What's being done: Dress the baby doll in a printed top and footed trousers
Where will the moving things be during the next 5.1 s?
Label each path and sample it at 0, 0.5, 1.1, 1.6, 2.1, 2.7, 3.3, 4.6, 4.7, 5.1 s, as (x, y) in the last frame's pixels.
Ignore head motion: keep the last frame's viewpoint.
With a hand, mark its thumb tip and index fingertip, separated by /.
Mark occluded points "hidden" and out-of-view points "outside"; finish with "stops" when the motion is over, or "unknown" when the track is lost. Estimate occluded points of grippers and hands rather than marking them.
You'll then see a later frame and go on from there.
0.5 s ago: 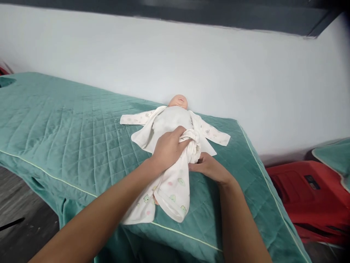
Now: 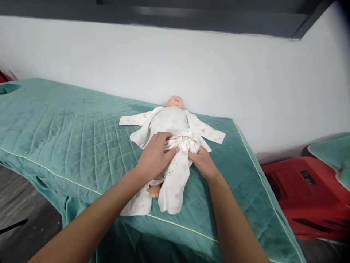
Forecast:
white printed baby trousers: (172, 172) (171, 165) (167, 158) (160, 158) (161, 160) (160, 159) (160, 158) (168, 184) (167, 188) (159, 191)
left hand: (177, 147)/(175, 136) (174, 138)/(179, 131) (172, 131)/(170, 133) (161, 128)/(160, 132) (164, 139)/(165, 138) (166, 140)/(166, 139) (159, 128)/(161, 133) (155, 180)/(154, 186) (154, 187)/(153, 195) (137, 197)/(137, 200)
right hand: (184, 152)/(180, 145) (189, 145)/(186, 141) (185, 143)/(188, 135) (167, 128)/(169, 129) unknown

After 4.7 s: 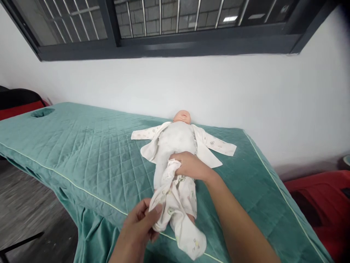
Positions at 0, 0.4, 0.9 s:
white printed baby trousers: (176, 203) (169, 206) (169, 199)
left hand: (163, 201)/(163, 210) (147, 212)/(147, 216) (153, 188)/(151, 196)
right hand: (174, 172)/(173, 170) (168, 181)/(172, 176) (167, 172)/(171, 171)

